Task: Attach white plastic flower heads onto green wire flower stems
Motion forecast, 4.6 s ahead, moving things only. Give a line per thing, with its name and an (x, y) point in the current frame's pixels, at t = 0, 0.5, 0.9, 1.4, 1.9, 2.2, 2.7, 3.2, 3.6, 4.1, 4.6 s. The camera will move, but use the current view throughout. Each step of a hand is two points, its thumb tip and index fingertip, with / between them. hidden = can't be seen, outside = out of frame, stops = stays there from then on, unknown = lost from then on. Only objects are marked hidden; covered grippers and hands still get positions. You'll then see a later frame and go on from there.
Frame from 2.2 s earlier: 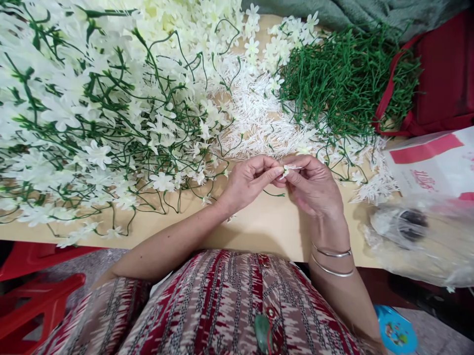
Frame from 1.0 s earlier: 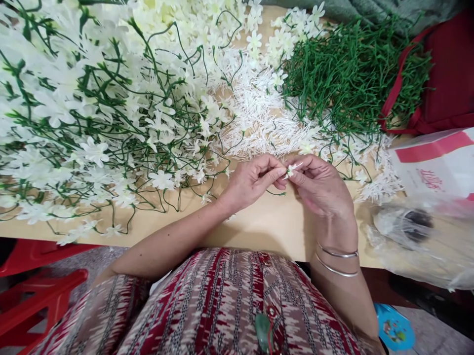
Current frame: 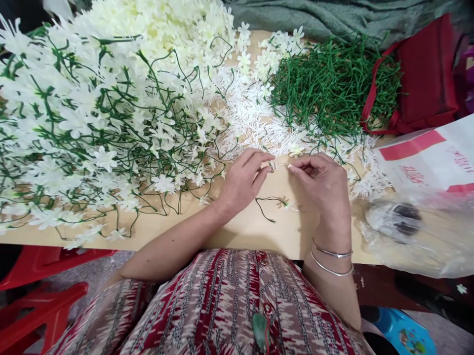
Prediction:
forked green wire stem: (260, 200) (260, 200) (260, 200) (260, 200) (260, 200) (260, 200) (260, 200) (267, 215) (266, 215) (262, 189) (265, 189)
small white flower head: (286, 204) (286, 204) (286, 204) (286, 204) (286, 204) (286, 204) (286, 204) (274, 224) (266, 237) (272, 196) (287, 194)
small white flower head: (270, 164) (272, 159) (268, 156) (272, 158) (276, 163) (280, 165) (289, 164) (324, 156) (319, 153) (295, 167) (292, 169)
left hand: (271, 168)/(276, 163) (268, 160)/(268, 158) (265, 155)/(264, 156) (269, 159)/(268, 162) (275, 165)/(277, 166) (280, 166)/(279, 167) (281, 170)/(284, 164) (269, 229)/(273, 224) (286, 213)/(290, 221) (279, 168)/(275, 176) (280, 167)/(274, 176)
right hand: (289, 168)/(290, 168) (281, 168)/(279, 164) (283, 167)/(284, 169) (281, 165)/(283, 167) (276, 165)/(278, 170) (274, 169)/(281, 170) (282, 164)/(292, 162) (315, 153)/(331, 159) (311, 154)/(319, 153) (294, 169)/(295, 166) (290, 169)/(293, 167)

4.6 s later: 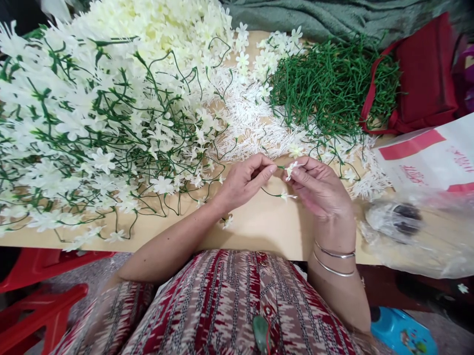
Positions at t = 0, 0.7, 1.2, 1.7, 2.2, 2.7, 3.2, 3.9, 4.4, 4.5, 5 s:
forked green wire stem: (264, 189) (264, 191) (265, 189) (268, 186) (266, 188) (267, 188) (268, 187) (273, 207) (262, 207) stops
small white flower head: (286, 195) (284, 193) (279, 188) (283, 186) (280, 187) (286, 192) (282, 188) (281, 214) (281, 229) stops
small white flower head: (291, 170) (284, 171) (281, 171) (283, 169) (281, 169) (283, 166) (283, 170) (293, 194) (289, 209) stops
left hand: (279, 168)/(273, 177) (281, 171)/(275, 179) (280, 168)/(273, 179) (277, 166)/(275, 175) (276, 168)/(274, 177) (279, 166)/(276, 175) (281, 169)/(276, 177) (287, 195)/(283, 200) (256, 161)/(263, 156) (253, 164)/(262, 156) (282, 183)/(282, 174)
right hand: (289, 170)/(292, 168) (282, 172)/(285, 172) (277, 172)/(280, 172) (278, 168)/(282, 167) (275, 170)/(278, 168) (288, 167)/(286, 162) (278, 172)/(283, 172) (304, 169)/(309, 159) (268, 172)/(273, 171) (271, 171)/(274, 172) (303, 154)/(310, 155)

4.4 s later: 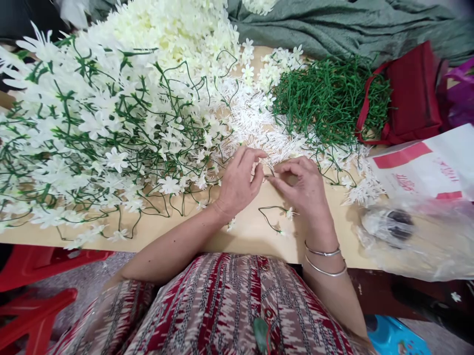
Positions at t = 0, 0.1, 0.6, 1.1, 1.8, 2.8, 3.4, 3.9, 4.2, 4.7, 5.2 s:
forked green wire stem: hidden hidden hidden hidden hidden (248, 173) (257, 214) (240, 205) stops
small white flower head: hidden hidden hidden hidden hidden hidden (302, 158) (290, 157) (258, 169) stops
left hand: (260, 165)/(267, 160) (257, 168)/(266, 160) (285, 187)/(285, 178) (269, 217)/(265, 220) (243, 217)/(248, 214) (249, 174)/(253, 169) (271, 196)/(276, 196) (261, 185)/(269, 169) (256, 173)/(255, 171) (256, 171)/(251, 174) (255, 171)/(250, 175)
right hand: (270, 176)/(275, 176) (273, 175)/(276, 176) (305, 160)/(312, 161) (320, 156)/(333, 155) (302, 160)/(308, 158) (251, 189)/(243, 192) (306, 163)/(304, 158) (291, 159)/(290, 157) (255, 172)/(259, 170) (257, 172)/(260, 171) (258, 171)/(260, 167)

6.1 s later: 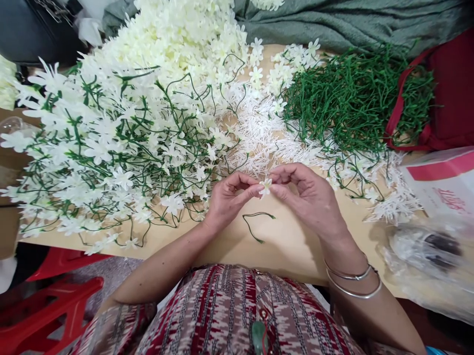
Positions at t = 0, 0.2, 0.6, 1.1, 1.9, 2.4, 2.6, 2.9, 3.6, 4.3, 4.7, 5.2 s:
small white flower head: (265, 186) (265, 188) (263, 180) (261, 184) (254, 184) (255, 179) (256, 181) (260, 184) (259, 181) (263, 183) (263, 187) (263, 179)
left hand: (265, 188)/(257, 189) (267, 190)/(259, 189) (260, 184)/(259, 178) (260, 184)/(259, 183) (264, 187)/(253, 191) (256, 179)/(256, 175) (257, 181)/(258, 179) (260, 186)/(258, 186) (257, 181)/(259, 184) (258, 189)/(265, 182) (259, 193)/(268, 182) (260, 188)/(259, 180)
right hand: (270, 185)/(270, 180) (269, 183)/(269, 186) (299, 166)/(300, 163) (294, 172)/(293, 166) (274, 177)/(274, 181) (325, 173)/(318, 170) (289, 186)/(289, 190) (308, 179)/(298, 178) (263, 185)/(263, 186) (263, 184)/(265, 186) (264, 187)/(266, 189) (267, 183)/(268, 184)

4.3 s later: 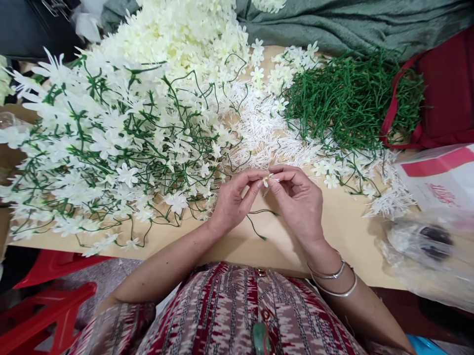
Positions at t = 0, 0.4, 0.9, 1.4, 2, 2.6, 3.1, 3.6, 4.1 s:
small white flower head: (267, 179) (267, 183) (267, 175) (262, 177) (267, 183) (296, 171) (331, 166) (321, 164) (312, 165)
left hand: (263, 185)/(269, 178) (264, 189)/(273, 178) (265, 184)/(262, 177) (258, 183)/(261, 178) (262, 187)/(264, 184) (267, 190)/(269, 180) (302, 181)/(308, 163) (259, 137)/(270, 131) (282, 148)/(284, 150)
right hand: (267, 180)/(269, 182) (268, 183)/(270, 185) (271, 179)/(272, 180) (265, 182)/(264, 185) (270, 181)/(265, 183) (297, 169)/(299, 172) (332, 165)/(337, 168) (323, 165)/(324, 169) (313, 166)/(314, 169)

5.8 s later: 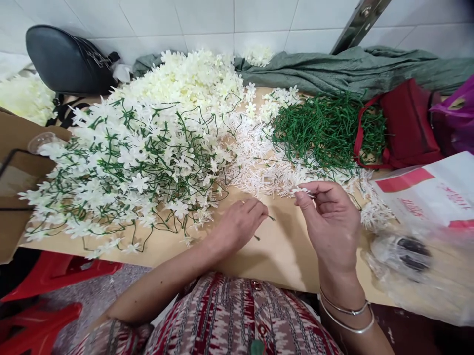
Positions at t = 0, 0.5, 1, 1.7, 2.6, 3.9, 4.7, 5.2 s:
forked green wire stem: (257, 225) (255, 217) (254, 221) (256, 224) (256, 226) (256, 233) (247, 223) (247, 223)
small white flower head: (301, 191) (277, 207) (273, 207) (269, 209) (271, 209) (271, 220) stops
left hand: (263, 214)/(263, 217) (262, 204)/(263, 205) (267, 207)/(265, 210) (265, 207)/(265, 212) (268, 209)/(269, 212) (272, 217)/(269, 217) (254, 197)/(254, 193) (252, 194)/(252, 188)
right hand: (297, 191)/(301, 191) (275, 206)/(276, 205) (271, 208)/(273, 208) (268, 210)/(270, 210) (272, 210)/(273, 210) (303, 174)/(303, 170) (257, 203)/(258, 208) (288, 179)/(288, 181)

